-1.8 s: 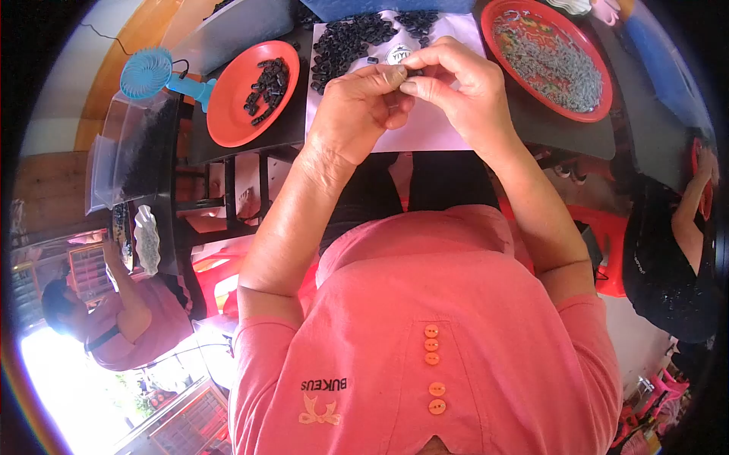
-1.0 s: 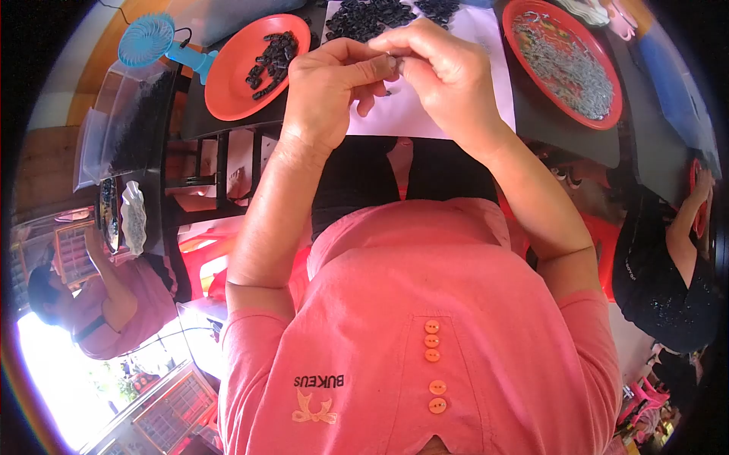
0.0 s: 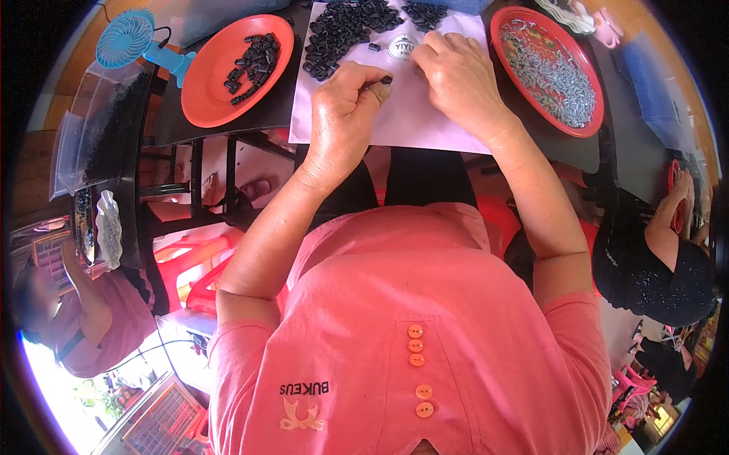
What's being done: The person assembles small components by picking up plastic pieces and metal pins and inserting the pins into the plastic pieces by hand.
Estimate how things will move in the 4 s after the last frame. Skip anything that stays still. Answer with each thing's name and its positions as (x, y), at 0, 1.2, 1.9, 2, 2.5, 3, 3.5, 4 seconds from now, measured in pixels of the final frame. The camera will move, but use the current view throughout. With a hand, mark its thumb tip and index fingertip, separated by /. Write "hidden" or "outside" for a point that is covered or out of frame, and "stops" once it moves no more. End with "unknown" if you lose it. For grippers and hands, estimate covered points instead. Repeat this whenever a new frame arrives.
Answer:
black plastic piece: (386, 80) (386, 62) (386, 61) (387, 62) (374, 68) (324, 86) (327, 70) (351, 22)
left hand: (384, 87)/(384, 76) (385, 68)/(383, 61) (385, 68)/(384, 63) (385, 69)/(384, 65) (374, 74)/(376, 72) (318, 89)/(322, 86) (315, 70)/(320, 67) (345, 25)/(357, 28)
right hand: (429, 68)/(421, 59) (402, 53)/(395, 36) (395, 51)/(393, 32) (396, 51)/(391, 33) (390, 68)/(374, 51) (373, 91)/(362, 90) (375, 96)/(367, 91) (351, 88)/(343, 77)

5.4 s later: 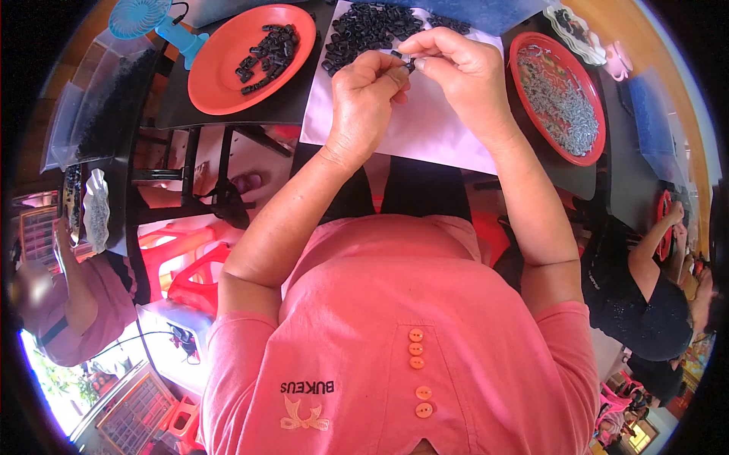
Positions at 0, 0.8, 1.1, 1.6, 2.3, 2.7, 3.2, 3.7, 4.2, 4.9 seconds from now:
left hand: (404, 70)/(406, 67) (402, 72)/(404, 77) (400, 73)/(403, 77) (399, 71)/(403, 78) (395, 75)/(411, 76) (352, 54)/(363, 52) (294, 38)/(300, 31) (301, 58)/outside unknown
right hand: (422, 54)/(408, 46) (423, 58)/(404, 50) (420, 61)/(408, 51) (407, 79)/(396, 66) (399, 89)/(390, 68) (407, 64)/(388, 31) (412, 33)/(399, 24) (477, 48)/(474, 38) (469, 84)/(458, 71) (493, 86)/(487, 81)

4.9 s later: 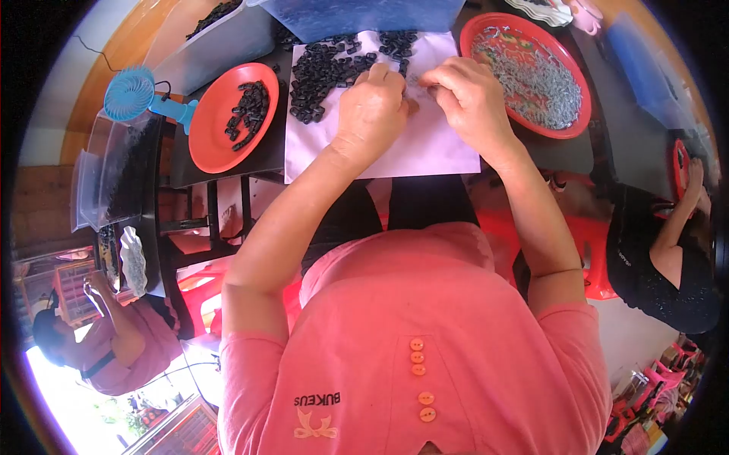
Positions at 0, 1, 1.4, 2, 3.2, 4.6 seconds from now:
black plastic piece: hidden hidden hidden hidden (392, 80) (369, 111)
small metal pin: hidden (387, 76) (398, 80) (436, 65) (395, 78) hidden
left hand: (402, 98)/(399, 86) (384, 91)/(377, 74) (383, 90)/(375, 75) (404, 69)/(392, 64) (376, 77)/(393, 75) (359, 113)/(371, 115)
right hand: (440, 86)/(430, 85) (394, 81)/(388, 67) (405, 87)/(395, 69) (437, 70)/(439, 54) (403, 82)/(400, 64) (378, 109)/(370, 90)

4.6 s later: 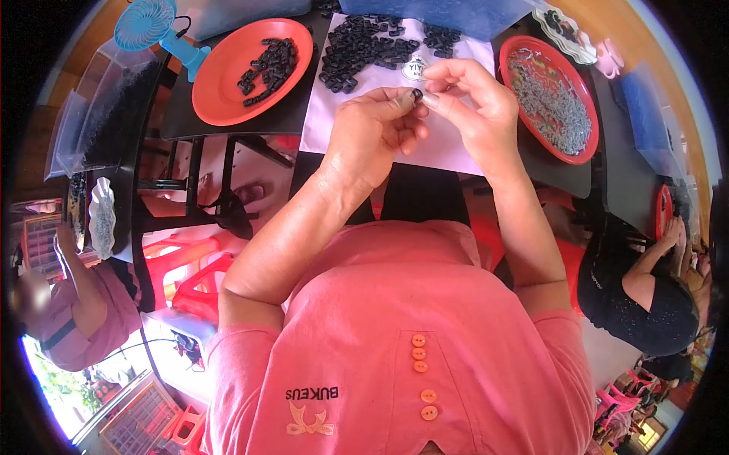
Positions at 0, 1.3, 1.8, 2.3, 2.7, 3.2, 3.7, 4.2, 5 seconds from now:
black plastic piece: (417, 94) (402, 105) (404, 107) (403, 107) (400, 101) (343, 52) (360, 49) (366, 55) (385, 76)
left hand: (408, 93)/(417, 99) (401, 110)/(406, 107) (402, 113)/(404, 110) (402, 113)/(402, 111) (397, 106)/(399, 104) (336, 55)/(347, 54) (348, 54)/(366, 54) (355, 59)/(370, 60) (379, 80)/(385, 77)
right hand: (431, 95)/(432, 74) (384, 46)/(372, 41) (397, 45)/(388, 42) (378, 52)/(375, 48) (390, 46)/(387, 42) (382, 72)/(377, 73) (361, 112)/(357, 103) (363, 110)/(363, 102) (401, 63)/(388, 52)

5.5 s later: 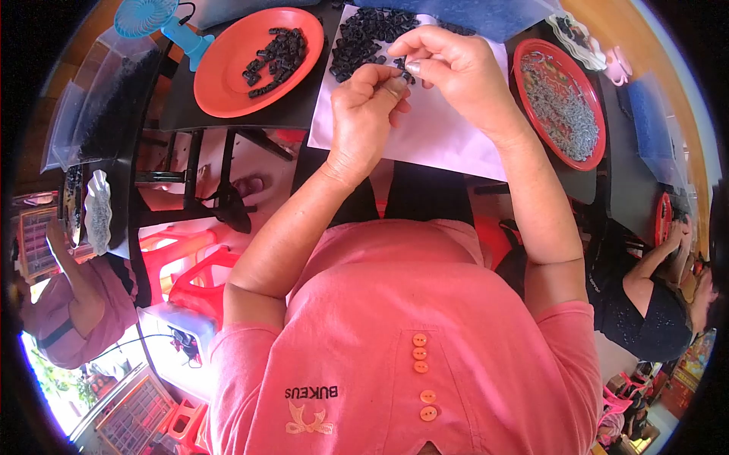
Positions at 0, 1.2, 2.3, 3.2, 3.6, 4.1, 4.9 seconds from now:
small black plastic cap: (402, 64) (413, 70) hidden (412, 75) hidden hidden (405, 82)
right hand: (417, 62)/(398, 52) (429, 67)/(404, 59) (409, 81)/(400, 69) (413, 78)/(404, 69) (406, 89)/(398, 75) (393, 95)/(387, 76) (418, 77)/(400, 70)

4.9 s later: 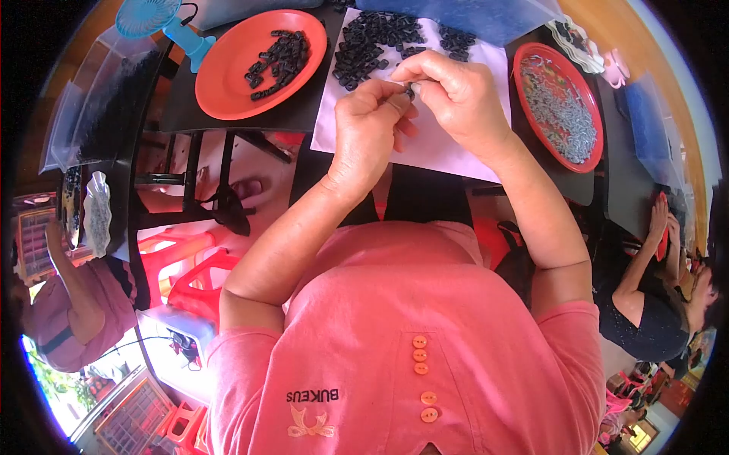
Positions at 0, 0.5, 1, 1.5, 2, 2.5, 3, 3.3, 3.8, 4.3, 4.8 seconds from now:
black plastic piece: hidden hidden hidden hidden hidden hidden (401, 79) (400, 84) (400, 93) (399, 101) hidden
small metal pin: hidden hidden hidden hidden hidden hidden hidden hidden hidden (460, 70) (483, 69)
left hand: (403, 96)/(410, 96) (405, 102)/(412, 106) (400, 105)/(407, 110) (389, 91)/(403, 88) (387, 96)/(404, 97) (293, 44)/(292, 42) (393, 87)/(391, 86) (428, 114)/(424, 121) (402, 106)/(408, 101) (397, 103)/(399, 97) (468, 78)/(478, 63)
right hand: (421, 82)/(405, 75) (417, 96)/(408, 89) (408, 110)/(403, 100) (391, 107)/(389, 84) (390, 116)/(391, 94) (400, 57)/(387, 43) (410, 84)/(397, 69) (431, 121)/(424, 105) (469, 75)/(457, 69) (479, 75)/(471, 64) (493, 77)/(487, 59)

